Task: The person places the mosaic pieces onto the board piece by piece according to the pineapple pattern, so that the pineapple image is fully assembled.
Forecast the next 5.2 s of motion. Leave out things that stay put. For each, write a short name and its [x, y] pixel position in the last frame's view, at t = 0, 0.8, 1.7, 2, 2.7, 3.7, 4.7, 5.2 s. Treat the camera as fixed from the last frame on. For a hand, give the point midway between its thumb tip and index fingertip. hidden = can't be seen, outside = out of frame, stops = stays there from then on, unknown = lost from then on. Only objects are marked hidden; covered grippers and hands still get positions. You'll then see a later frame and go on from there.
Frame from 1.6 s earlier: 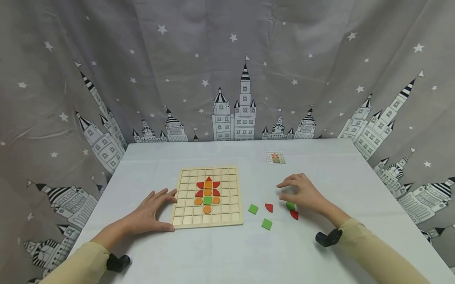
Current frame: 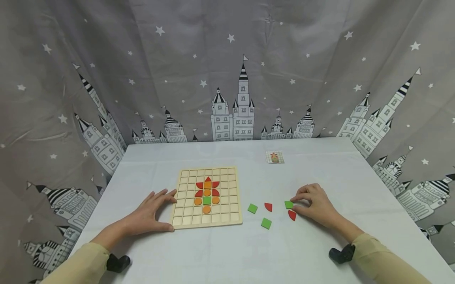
green square mosaic piece: [289, 205] [248, 198] [217, 209] stops
green square mosaic piece: [252, 208] [252, 208] [252, 208] [252, 208] [252, 208] [251, 208] [240, 201] [199, 210]
right hand: [283, 205] [243, 199] [211, 209] [210, 209] [222, 198] [244, 207] [234, 201] [195, 209]

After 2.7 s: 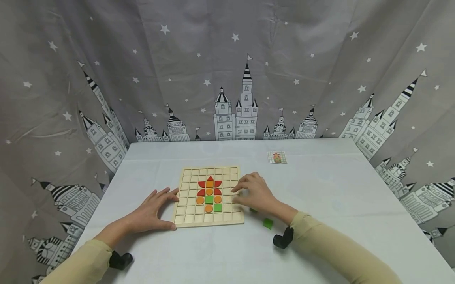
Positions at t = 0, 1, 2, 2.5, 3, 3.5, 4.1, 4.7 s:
green square mosaic piece: [254, 210] [253, 208] [242, 200] [201, 209] stops
right hand: [225, 197] [246, 207] [237, 200] [198, 208] [195, 208] [194, 208] [211, 200] [268, 200]

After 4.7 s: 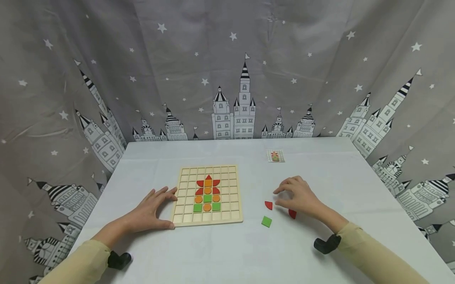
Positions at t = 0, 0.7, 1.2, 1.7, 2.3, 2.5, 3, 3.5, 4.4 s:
red quarter-circle mosaic piece: [293, 214] [288, 211] [287, 210] [285, 209] [280, 206] [267, 204] [219, 212] [216, 214] [216, 215]
right hand: [266, 199] [282, 212] [277, 211] [275, 210] [268, 207] [254, 205] [210, 214] [206, 215] [220, 207]

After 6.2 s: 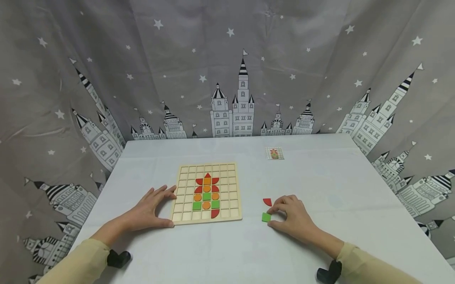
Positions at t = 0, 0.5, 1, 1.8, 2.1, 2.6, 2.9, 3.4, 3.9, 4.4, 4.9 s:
green square mosaic piece: [266, 218] [264, 214] [229, 205] [206, 214] [206, 214] stops
red quarter-circle mosaic piece: [267, 202] [267, 202] [267, 202] [267, 202] [267, 202] [267, 202] [267, 202] [267, 202] [267, 202] [251, 200] [211, 209]
right hand: [259, 218] [257, 214] [224, 206] [200, 213] [201, 213] [211, 210] [239, 202] [264, 202] [261, 204] [245, 201] [205, 210]

